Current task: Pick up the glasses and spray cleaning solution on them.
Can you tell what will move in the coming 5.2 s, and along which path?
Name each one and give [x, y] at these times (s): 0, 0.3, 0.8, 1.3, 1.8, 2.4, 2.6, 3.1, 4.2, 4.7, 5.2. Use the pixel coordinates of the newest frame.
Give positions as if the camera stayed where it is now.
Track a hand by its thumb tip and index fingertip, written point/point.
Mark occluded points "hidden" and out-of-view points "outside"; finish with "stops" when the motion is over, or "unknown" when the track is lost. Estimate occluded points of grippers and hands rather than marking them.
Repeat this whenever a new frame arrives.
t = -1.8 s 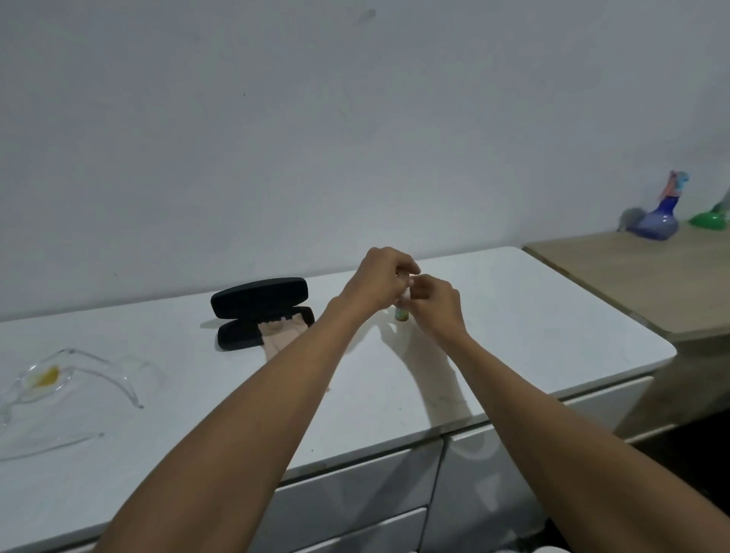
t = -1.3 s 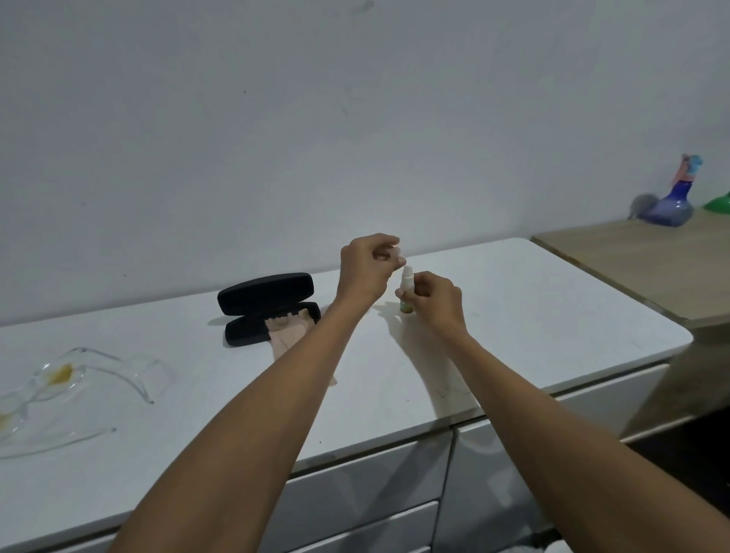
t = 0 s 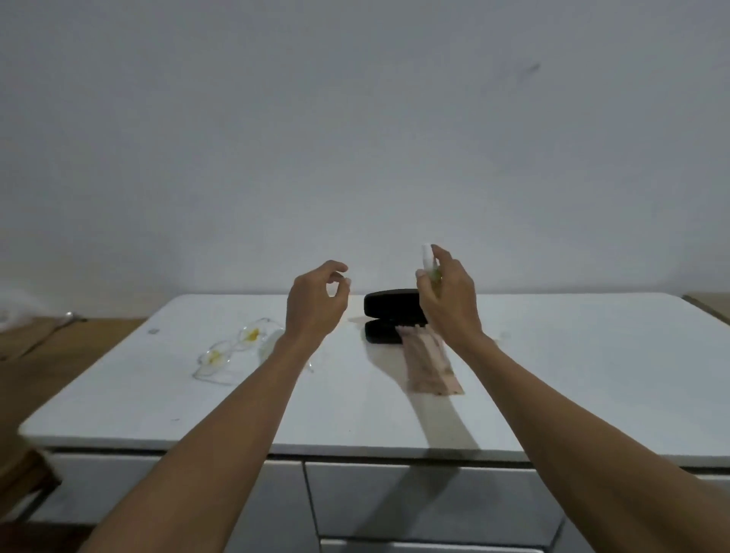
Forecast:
small spray bottle: [431, 267] [328, 279] [291, 290] [345, 294] [319, 320] [307, 307] [308, 307] [275, 316] [320, 309] [307, 317] [277, 317]
clear-framed glasses: [234, 347] [234, 347] [233, 347] [235, 331] [256, 305] [269, 300] [267, 301] [266, 298] [264, 287] [275, 280] [280, 277]
left hand: [345, 281]/[348, 274] [218, 321]/[236, 308] [197, 366]/[207, 360] [198, 341]/[200, 333] [213, 315]/[214, 311] [221, 306]/[221, 300] [218, 309]/[220, 302] [222, 304]/[221, 299] [217, 294]/[214, 290] [229, 288]/[225, 283] [232, 286]/[229, 281]
right hand: [425, 271]/[430, 247] [327, 287]/[323, 249] [289, 298]/[282, 260] [342, 302]/[338, 265] [313, 320]/[304, 300] [301, 305]/[291, 280] [306, 304]/[300, 289] [269, 314]/[256, 286] [318, 293]/[307, 281] [303, 297]/[297, 295] [274, 298]/[267, 298]

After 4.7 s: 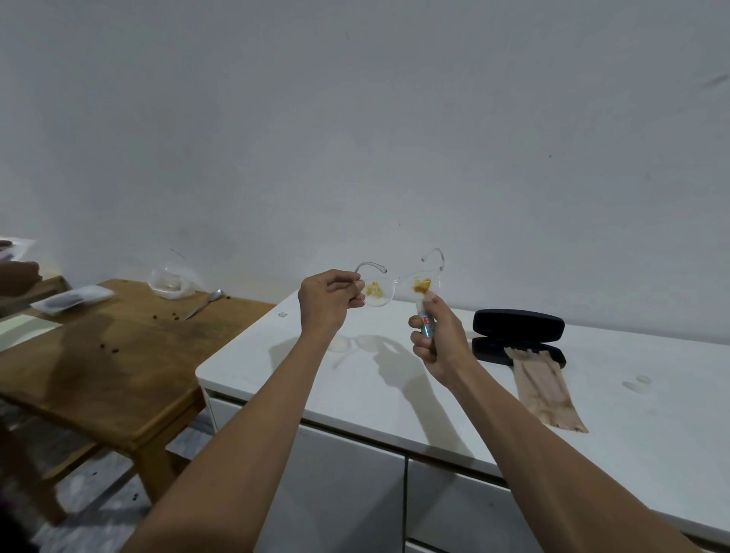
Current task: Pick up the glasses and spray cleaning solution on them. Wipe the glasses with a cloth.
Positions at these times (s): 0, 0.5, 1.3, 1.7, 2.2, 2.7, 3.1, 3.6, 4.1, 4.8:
small spray bottle: [427, 322] [399, 318] [683, 358] [711, 390] [708, 395] stops
clear-framed glasses: [398, 284] [403, 282] [454, 297] [478, 308] [463, 308] [445, 319] [443, 317] [445, 309] [440, 310] [449, 312]
beige cleaning cloth: [545, 389] [545, 389] [545, 389] [545, 389] [545, 389] [529, 376] [512, 369] [467, 322] stops
left hand: [360, 285]/[359, 281] [364, 284]/[361, 279] [414, 298]/[412, 295] [438, 307]/[437, 304] [422, 310]/[422, 305] [408, 319]/[407, 316] [405, 315]/[405, 312] [404, 309]/[407, 307] [398, 314]/[396, 312] [408, 313]/[406, 312]
right hand: [423, 303]/[419, 300] [398, 300]/[391, 299] [668, 349]/[688, 339] [690, 390]/[704, 378] [556, 372]/[545, 367] [543, 400]/[529, 403] [513, 359]/[506, 359] [477, 306]/[472, 305] [473, 307]/[468, 297] [483, 301]/[474, 304]

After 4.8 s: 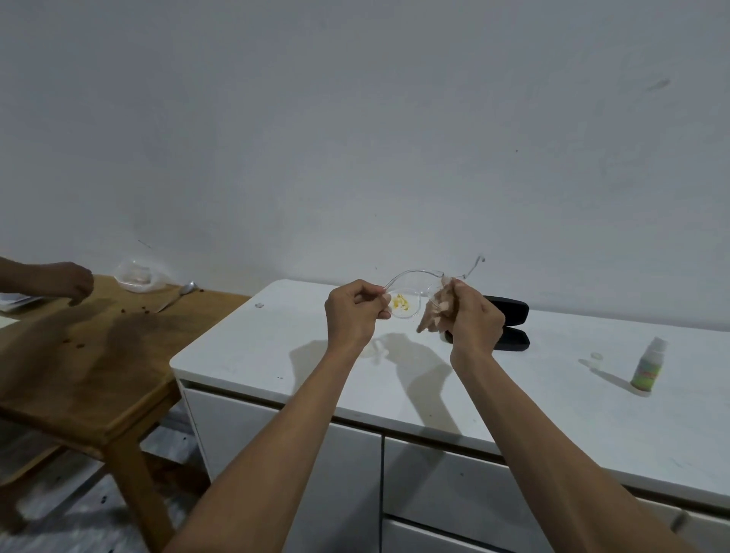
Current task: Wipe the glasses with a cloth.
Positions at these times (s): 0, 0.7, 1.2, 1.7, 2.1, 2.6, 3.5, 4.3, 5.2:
clear-framed glasses: [422, 296] [430, 298] [409, 310] [419, 282] [396, 307] [412, 290] [407, 298] [419, 307] [406, 299]
beige cleaning cloth: [438, 308] [440, 303] [437, 327] [428, 287] [415, 326] [422, 285] [424, 302] [428, 309] [421, 316]
left hand: [384, 299]/[382, 297] [396, 299]/[395, 298] [370, 308]/[367, 305] [383, 284]/[382, 281] [360, 303]/[358, 300] [375, 293]/[374, 291] [367, 299]/[363, 298] [380, 308]/[377, 309] [361, 311]/[368, 304]
right hand: [454, 286]/[445, 288] [452, 292]/[459, 285] [435, 318]/[435, 311] [436, 279]/[442, 272] [415, 317]/[416, 310] [428, 281]/[433, 271] [434, 298]/[438, 292] [439, 298]/[444, 297] [429, 308]/[431, 306]

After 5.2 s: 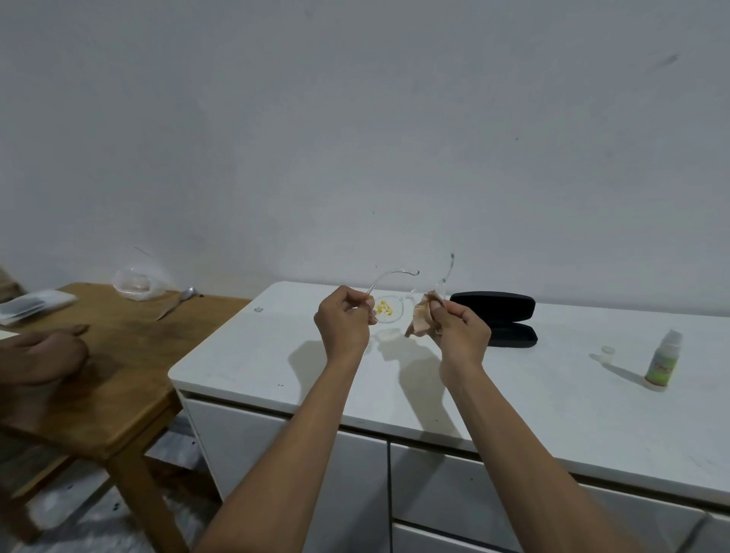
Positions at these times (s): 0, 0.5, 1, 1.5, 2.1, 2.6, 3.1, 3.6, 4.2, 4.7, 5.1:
clear-framed glasses: [407, 300] [429, 297] [424, 298] [412, 301] [417, 285] [420, 286] [424, 287] [415, 293] [423, 277] [416, 294] [406, 296]
beige cleaning cloth: [423, 316] [392, 310] [385, 316] [384, 324] [395, 307] [393, 297] [391, 303] [388, 314] [402, 294] [391, 318] [384, 325]
left hand: [361, 313]/[368, 306] [381, 305]/[382, 305] [377, 306]/[379, 307] [368, 313]/[374, 306] [383, 297]/[384, 296] [382, 300]/[380, 302] [381, 306]/[379, 308] [371, 311]/[377, 307] [391, 295]/[386, 305] [372, 311]/[375, 308] [362, 301]/[360, 308]
right hand: [431, 308]/[433, 306] [398, 304]/[405, 298] [388, 310]/[392, 305] [390, 315]/[389, 311] [396, 300]/[395, 296] [406, 294]/[403, 286] [400, 301]/[399, 293] [389, 310]/[389, 305] [415, 296]/[413, 288] [390, 313]/[392, 309] [397, 319]/[392, 312]

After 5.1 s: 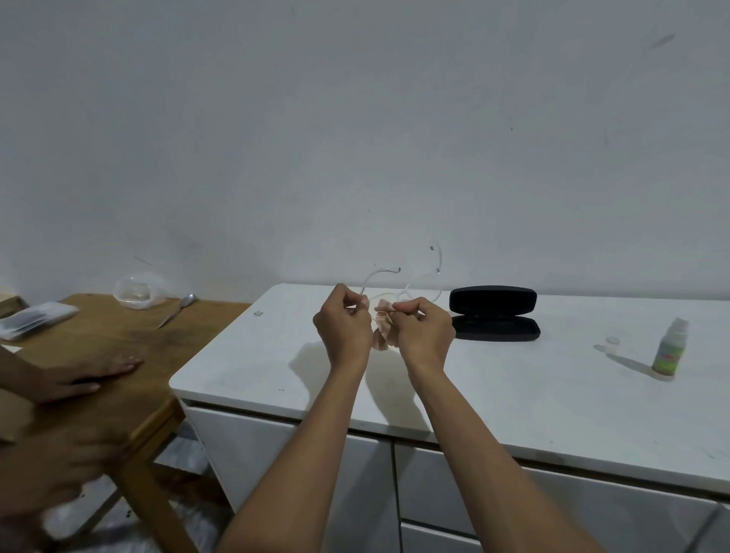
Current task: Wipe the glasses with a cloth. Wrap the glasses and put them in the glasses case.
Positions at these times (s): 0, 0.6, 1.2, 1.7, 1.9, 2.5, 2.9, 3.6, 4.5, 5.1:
clear-framed glasses: [405, 294] [330, 307] [326, 327] [325, 334] stops
beige cleaning cloth: [383, 325] [436, 309] [421, 309] [436, 320] [433, 322] [495, 316] [491, 312] [488, 384] [477, 379] [480, 380]
left hand: [360, 301]/[359, 309] [293, 328]/[301, 321] [283, 345]/[294, 336] [288, 337]/[299, 304] [401, 302]/[388, 285] [464, 271]/[468, 271] [465, 270]/[455, 279] [487, 382]/[459, 399] [434, 336]/[443, 339] [467, 371]/[453, 364]
right hand: [396, 318]/[391, 312] [446, 299]/[450, 288] [425, 294]/[422, 291] [436, 277]/[434, 285] [446, 275]/[446, 280] [537, 278]/[521, 267] [531, 284]/[527, 282] [517, 375]/[535, 397] [522, 350]/[515, 340] [505, 385]/[499, 375]

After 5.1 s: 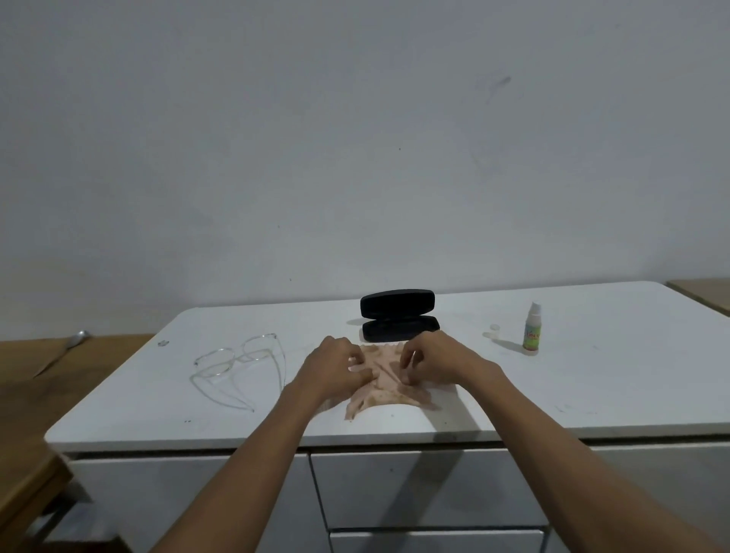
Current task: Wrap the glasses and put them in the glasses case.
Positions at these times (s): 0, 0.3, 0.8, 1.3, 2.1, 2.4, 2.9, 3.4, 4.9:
clear-framed glasses: [238, 355] [238, 355] [238, 355] [238, 355] [240, 354] [256, 350] [373, 348] [384, 371] [387, 375]
left hand: [375, 371]/[364, 366] [374, 406]/[360, 376] [374, 400]/[365, 361] [347, 379]/[336, 349] [202, 390]/[207, 381] [210, 353]/[215, 343] [332, 338]/[343, 335] [347, 353]/[351, 348] [356, 364]/[354, 353]
right hand: [408, 379]/[403, 371] [426, 401]/[415, 373] [407, 394]/[397, 365] [371, 374]/[367, 354] [289, 355]/[276, 351] [300, 330]/[290, 332] [416, 321]/[408, 317] [425, 338]/[417, 334] [404, 348]/[408, 347]

